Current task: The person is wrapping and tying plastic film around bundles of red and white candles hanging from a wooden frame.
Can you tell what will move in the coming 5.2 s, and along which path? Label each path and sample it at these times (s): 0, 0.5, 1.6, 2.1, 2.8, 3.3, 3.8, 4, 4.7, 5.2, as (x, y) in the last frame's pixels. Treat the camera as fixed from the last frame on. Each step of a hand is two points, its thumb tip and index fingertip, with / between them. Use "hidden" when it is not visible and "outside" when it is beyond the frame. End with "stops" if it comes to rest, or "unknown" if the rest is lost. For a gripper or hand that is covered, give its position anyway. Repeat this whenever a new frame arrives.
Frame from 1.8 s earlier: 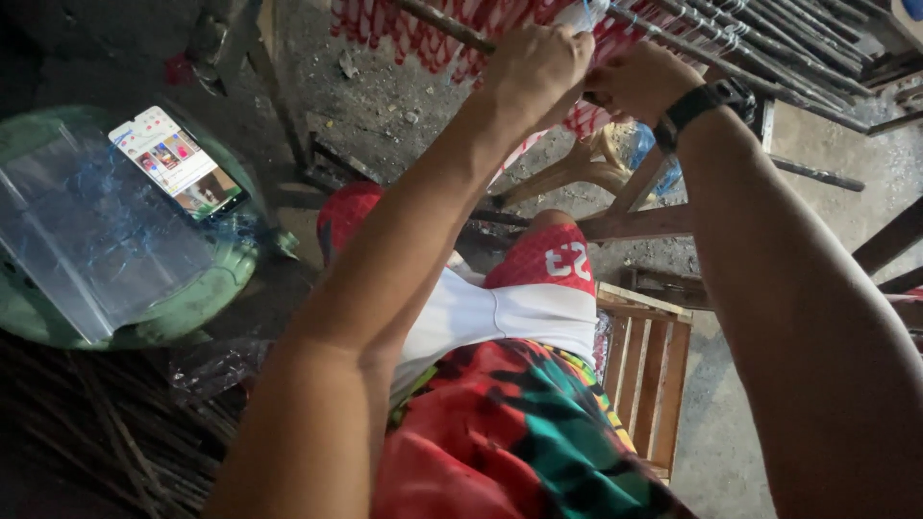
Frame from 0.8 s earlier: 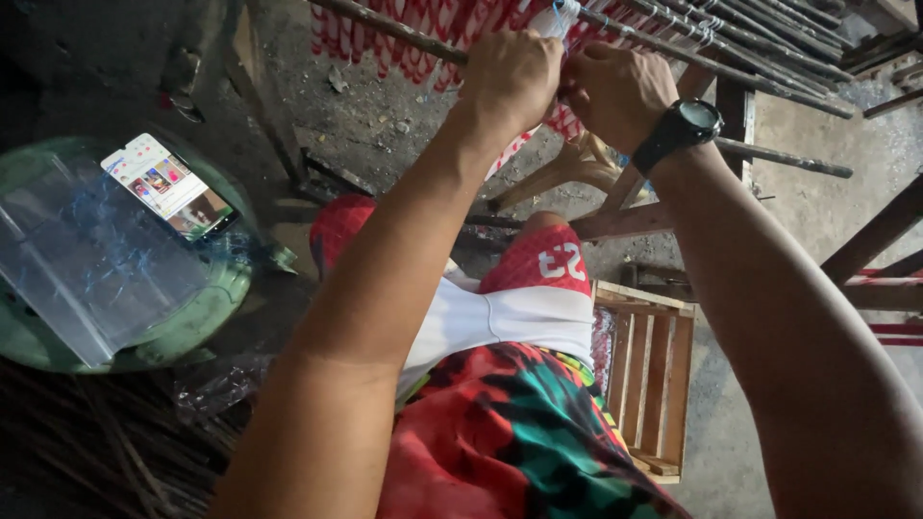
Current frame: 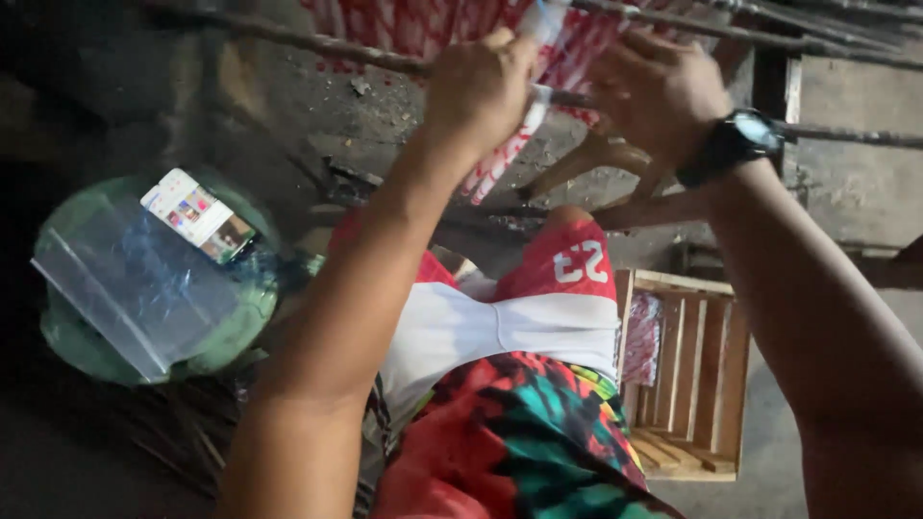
bundle of red and white candles: (500, 156) (500, 156) (500, 156) (500, 156) (500, 156) (500, 156) (500, 156) (507, 155) (534, 153) (539, 159)
bundle of red and white candles: (541, 50) (547, 37) (625, 14) (605, 29) (614, 28) (639, 18) (635, 5) outside stops
thin blue plastic tie: hidden (566, 45) outside (594, 14) (592, 2) outside outside outside stops
left hand: (537, 53)/(521, 74) (534, 80)/(526, 77) (609, 52)/(597, 48) (609, 19)/(600, 13) (603, 23)/(595, 13) (646, 13)/(639, 12) (649, 23)/(645, 8) (627, 41)/(625, 44) (609, 91)/(602, 102) (594, 79)/(589, 73)
right hand: (596, 66)/(598, 77) (559, 183)/(564, 85) (661, 6)/(668, 2) (623, 34)/(613, 20) outside outside outside (711, 4)/(692, 27) (596, 111)/(595, 113) (630, 90)/(623, 97)

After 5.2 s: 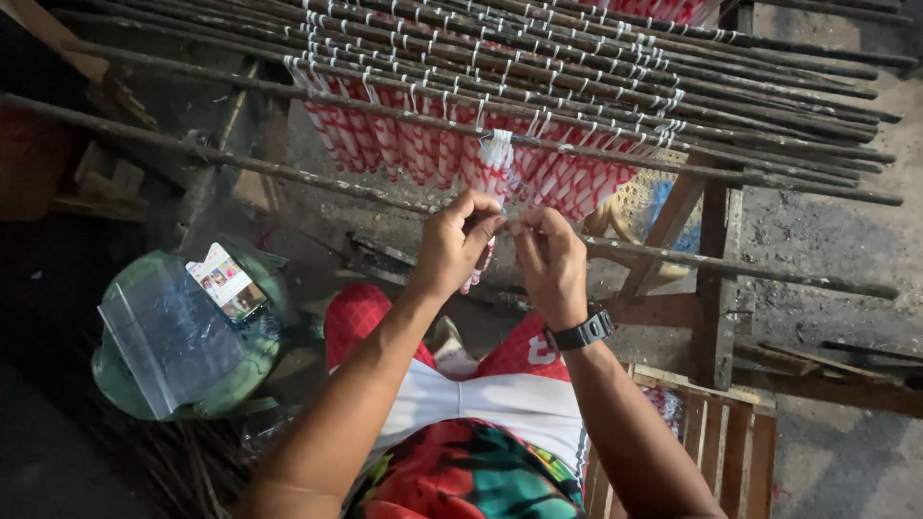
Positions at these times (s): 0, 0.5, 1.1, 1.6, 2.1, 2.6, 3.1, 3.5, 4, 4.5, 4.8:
thick wooden rod: (421, 209) (421, 209) (421, 209) (421, 209) (421, 209) (421, 209) (482, 203) (489, 197) (525, 178) (493, 179) (463, 179)
wooden rod: (490, 134) (490, 134) (490, 134) (490, 134) (490, 134) (495, 127) (481, 176) (482, 172) (507, 139) (497, 131) (491, 126)
thin wooden rod: hidden hidden hidden hidden hidden hidden (480, 97) (475, 82) (470, 47) outside (437, 182)
bundle of red and white candles: (480, 262) (483, 256) (475, 262) (481, 264) (488, 263) (488, 263) (498, 247) (497, 249) (477, 244) (458, 222) (458, 222)
bundle of red and white candles: (487, 173) (487, 173) (487, 173) (487, 173) (487, 173) (491, 172) (487, 222) (485, 220) (485, 199) (486, 190) (486, 185)
bundle of red and white candles: hidden hidden hidden hidden hidden hidden (485, 136) (487, 129) (481, 149) (460, 215) (458, 270)
left hand: (498, 210)/(494, 206) (504, 211)/(505, 210) (496, 197)/(501, 213) (495, 210)/(505, 205) (517, 207)/(520, 207) (451, 130)/(448, 102) (450, 123)/(449, 96) (458, 84)/(447, 81) unknown
right hand: (520, 223)/(518, 228) (518, 206)/(520, 205) (504, 213)/(515, 204) (521, 205)/(521, 210) (547, 195)/(540, 200) (516, 250)/(544, 152) (523, 225)/(546, 167) (525, 211)/(544, 173) (522, 171)/(540, 134) (573, 261)/(573, 242) (619, 308)/(618, 300)

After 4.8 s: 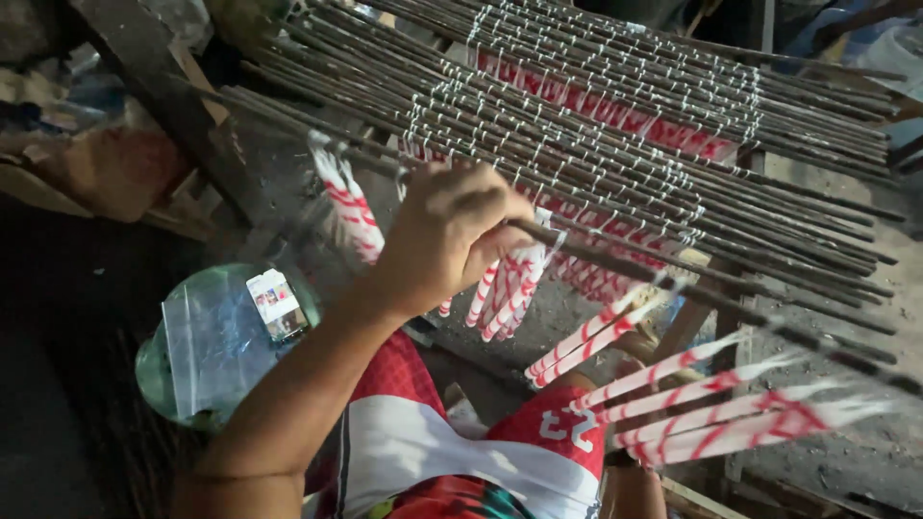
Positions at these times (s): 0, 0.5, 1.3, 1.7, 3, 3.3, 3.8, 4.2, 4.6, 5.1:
thin wooden rod: (534, 231) (507, 247) (500, 244) (493, 239) (528, 253) (526, 254) (509, 248) stops
bundle of red and white candles: (526, 303) (506, 280) (501, 278) (513, 289) (539, 285) (502, 292) stops
left hand: (531, 230)/(522, 217) (496, 247)/(487, 236) (394, 216)/(381, 207) (503, 256)/(499, 247) (530, 265)/(520, 257) (449, 288)/(441, 284) (192, 334)/(191, 331) (159, 348)/(162, 330) (157, 330)/(159, 327) (148, 305)/(150, 310)
right hand: (636, 396)/(636, 389) (676, 362)/(678, 325) (681, 320)/(695, 301) (662, 327)/(681, 302) (566, 287)/(573, 263) (554, 283)/(570, 270) (540, 283)/(562, 267) (545, 274)/(563, 266) (549, 273)/(563, 267) (558, 273)/(565, 265)

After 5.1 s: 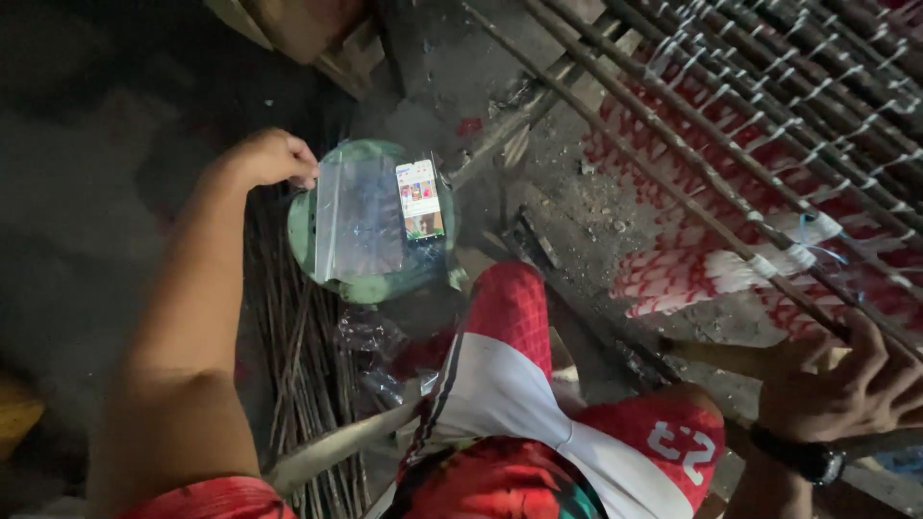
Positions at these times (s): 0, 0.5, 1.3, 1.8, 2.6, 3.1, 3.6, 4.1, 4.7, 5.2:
thin wooden rod: (728, 238) (733, 254) (733, 254) (733, 254) (761, 269) (767, 262) (767, 271) stops
thin blue plastic tie: (312, 179) (569, 106) (776, 380) (799, 374) (832, 256) (824, 240) (809, 241) (805, 240) (788, 236) (797, 255)
left hand: (316, 170)/(316, 175) (542, 167)/(538, 166) (739, 250)/(728, 230) (775, 372)/(788, 370) (798, 247)/(791, 253) (808, 215)/(803, 220) (797, 230)/(792, 224) (778, 228)/(770, 225) (774, 232)/(772, 224) (774, 221)/(770, 219)
right hand: (840, 330)/(851, 319) (807, 402)/(807, 364) (777, 401)/(761, 398) (817, 392)/(820, 399) (890, 364)/(911, 345) (857, 331)/(870, 316) (807, 284)/(820, 283) (779, 271)/(778, 270) (776, 290)/(802, 291) (793, 290)/(792, 309)

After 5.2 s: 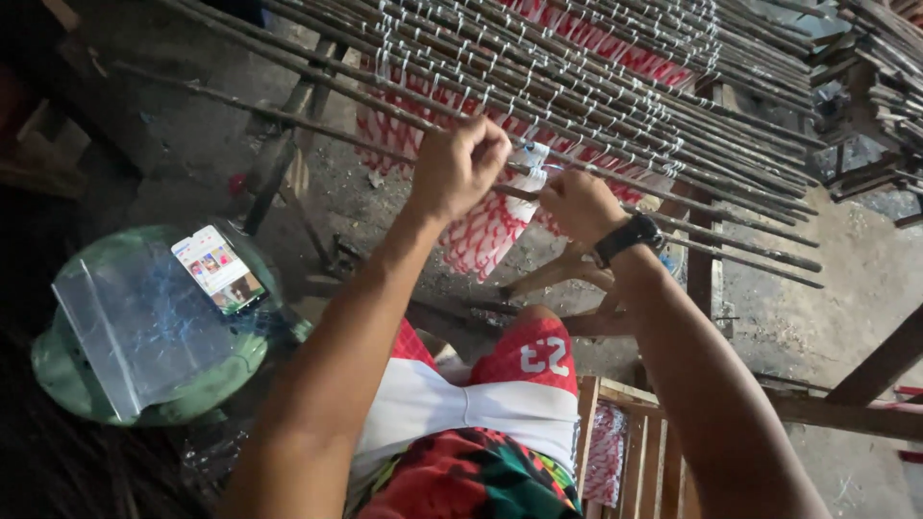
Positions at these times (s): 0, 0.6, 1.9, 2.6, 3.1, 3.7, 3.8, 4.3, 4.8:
thin blue plastic tie: (531, 170) (550, 166) (556, 164) (558, 163) (558, 163) (556, 164) (557, 164) (568, 163) (552, 165)
left hand: (504, 151)/(502, 150) (499, 196)/(496, 197) (506, 178)/(503, 185) (511, 178)/(510, 186) (515, 176)/(511, 184) (533, 177)/(525, 188) (543, 176)/(528, 188) (496, 188)/(487, 192) (482, 183)/(478, 187)
right hand: (543, 197)/(549, 210) (539, 197)/(550, 203) (549, 193)/(561, 210) (550, 191)/(560, 209) (549, 191)/(555, 206) (545, 190)/(552, 206) (544, 189)/(550, 205) (558, 205)/(562, 191) (562, 188)/(569, 190)

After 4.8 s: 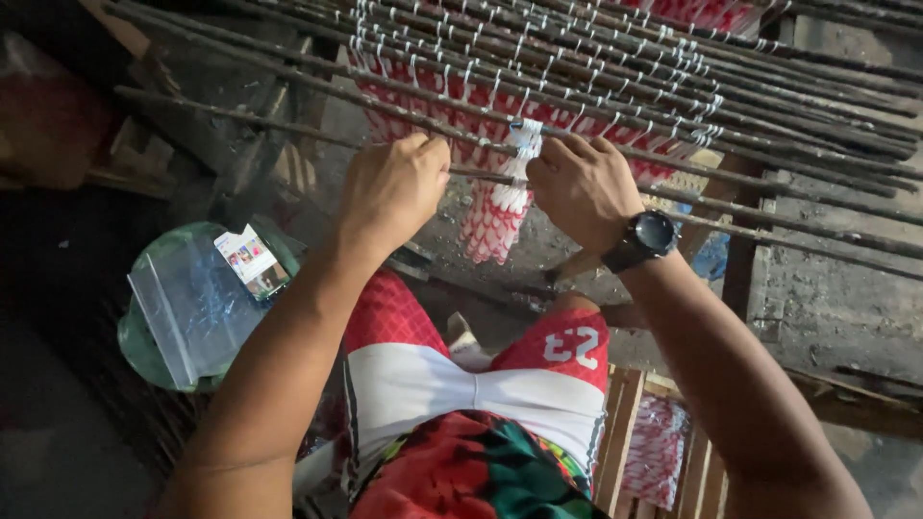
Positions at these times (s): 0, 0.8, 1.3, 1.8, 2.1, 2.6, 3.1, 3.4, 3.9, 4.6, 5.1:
bundle of red and white candles: (493, 223) (493, 223) (493, 223) (493, 223) (493, 223) (493, 223) (493, 223) (493, 223) (493, 223) (516, 230) (516, 232)
thin blue plastic tie: (519, 151) (538, 156) (554, 134) (563, 135) (564, 133) (561, 134) (563, 138) (563, 136) (563, 138) (557, 144) (557, 144)
left hand: (438, 178)/(434, 182) (537, 158)/(526, 158) (528, 161)/(529, 149) (545, 173)/(541, 164) (543, 176)/(539, 168) (555, 169)/(550, 156) (563, 155)/(566, 146) (563, 162)/(565, 153) (559, 157)/(564, 156) (536, 199)/(532, 205) (544, 174)/(546, 176)
right hand: (536, 176)/(544, 177) (535, 176)/(536, 167) (549, 150)/(547, 150) (567, 140)/(562, 139) (576, 138)/(570, 137) (585, 137)/(580, 134) (587, 138)/(579, 135) (589, 138)/(580, 136) (589, 143)/(582, 152) (542, 196)/(548, 197) (556, 184)/(557, 178)

